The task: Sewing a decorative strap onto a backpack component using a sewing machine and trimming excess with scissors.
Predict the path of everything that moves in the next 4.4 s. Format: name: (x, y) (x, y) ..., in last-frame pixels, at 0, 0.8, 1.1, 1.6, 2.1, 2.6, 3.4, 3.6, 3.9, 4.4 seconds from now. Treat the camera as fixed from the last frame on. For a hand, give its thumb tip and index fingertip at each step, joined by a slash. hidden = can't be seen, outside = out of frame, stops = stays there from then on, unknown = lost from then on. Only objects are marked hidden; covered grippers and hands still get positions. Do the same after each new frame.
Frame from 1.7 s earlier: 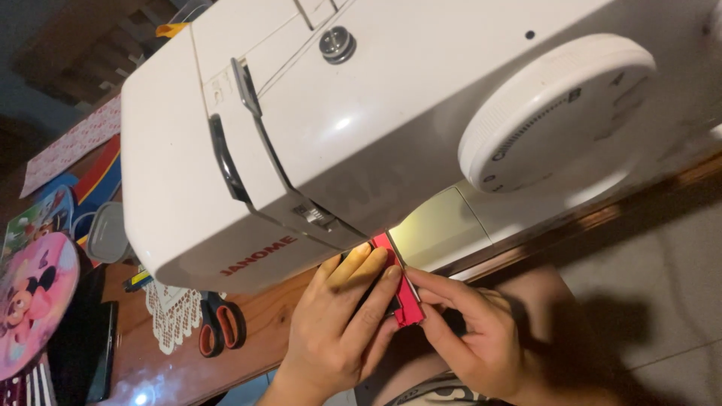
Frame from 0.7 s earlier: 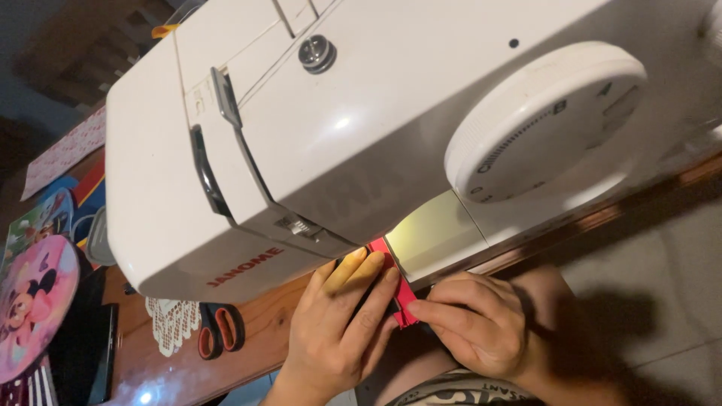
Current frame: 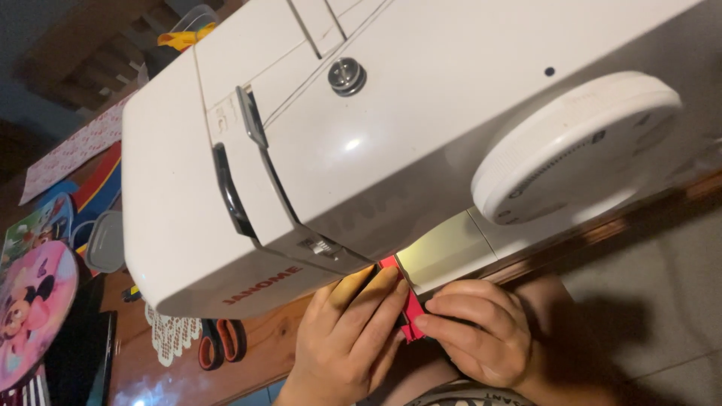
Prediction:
black strap with pink zipper trim: (407, 307) (401, 304) (396, 291) (391, 286) (390, 285) (389, 281) (383, 277) (381, 276) (381, 272) hidden
left hand: (400, 332)/(405, 285) (390, 317)/(395, 273) (385, 315)/(383, 283) (376, 307)/(375, 280) (373, 304)/(375, 278) (370, 301)/(373, 273) (348, 294)/(362, 272) (346, 292)/(358, 269) (348, 289)/(353, 264) (346, 280)/(345, 253)
right hand: (436, 328)/(420, 317) (415, 316)/(403, 296) (413, 312)/(404, 292) (409, 308)/(398, 291) (420, 306)/(400, 290) (416, 300)/(397, 284) (395, 292)/(392, 278) (392, 291)/(391, 275) (385, 294)/(399, 274) (379, 304)/(418, 281)

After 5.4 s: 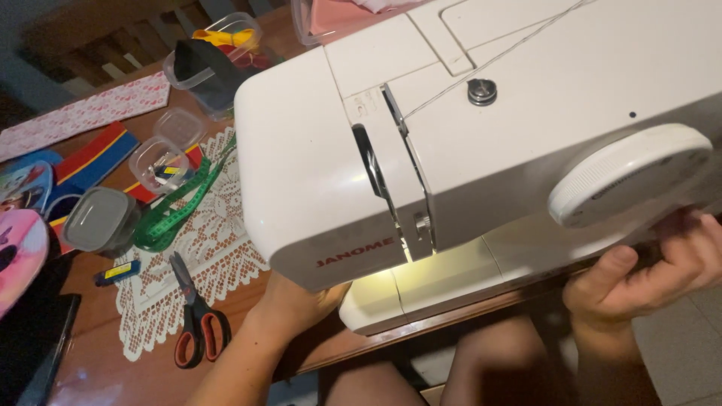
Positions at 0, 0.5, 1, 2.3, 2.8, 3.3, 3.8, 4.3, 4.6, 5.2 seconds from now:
black strap with pink zipper trim: hidden (242, 101) (262, 117) (285, 186) (272, 191) (197, 240) (210, 229) (216, 240) (220, 241) (193, 275)
black and orange scissors: (195, 309) (195, 309) (195, 309) (195, 309) (195, 309) (195, 309) (191, 308) (206, 302) (177, 301) (380, 402)
left hand: (356, 258)/(357, 249) (360, 257)/(338, 274) (339, 221)/(333, 190) (341, 227)/(326, 211) (316, 235)/(309, 219) (216, 292)/(211, 265) (209, 326)/(193, 301) (178, 353)/(140, 328) (221, 332)/(174, 300) (227, 356)/(181, 321)
right hand: (626, 253)/(663, 227) (594, 280)/(628, 261) (473, 204)/(479, 243) outside outside unknown

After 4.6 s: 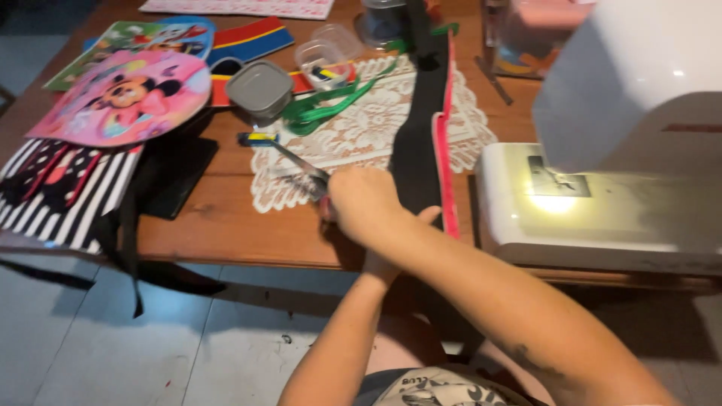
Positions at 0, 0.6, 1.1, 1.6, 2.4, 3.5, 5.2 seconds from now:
black strap with pink zipper trim: (424, 133) (415, 146) (413, 152) (403, 155) (389, 157) (388, 165) hidden
black and orange scissors: (322, 180) (500, 318) (467, 291) (440, 211) (411, 208) (399, 273) hidden
left hand: (395, 208)/(348, 171) (420, 221)/(379, 182) (421, 229)/(379, 189) (368, 249)/(362, 231) (337, 266)/(342, 268) (338, 267)/(345, 262) unknown
right hand: (342, 199)/(349, 194) (494, 358)/(500, 358) (464, 324)/(480, 334) (400, 249)/(395, 218) (384, 249)/(388, 230) (431, 291)/(449, 266) unknown

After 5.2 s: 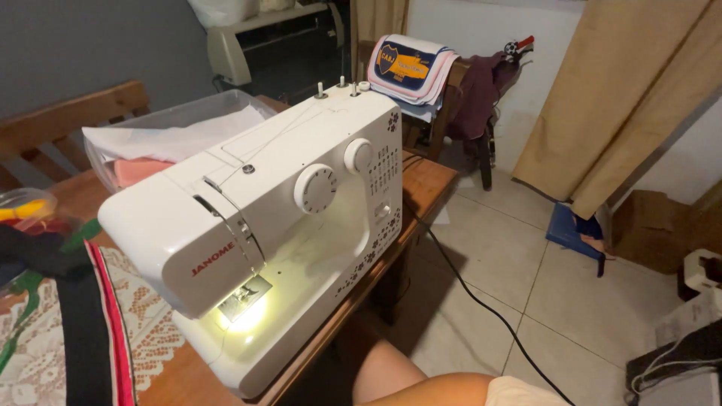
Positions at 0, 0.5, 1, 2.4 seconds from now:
black strap with pink zipper trim: hidden hidden (131, 385) outside

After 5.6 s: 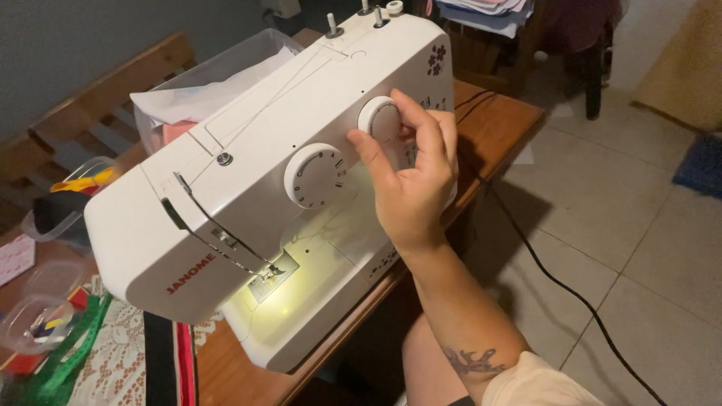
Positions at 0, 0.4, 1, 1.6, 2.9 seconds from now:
black strap with pink zipper trim: hidden (168, 382) outside outside outside
smaller white sewing machine dial: (381, 118) (352, 137) hidden hidden hidden
right hand: (357, 132)/(397, 98) (342, 273)/(339, 249) outside outside outside

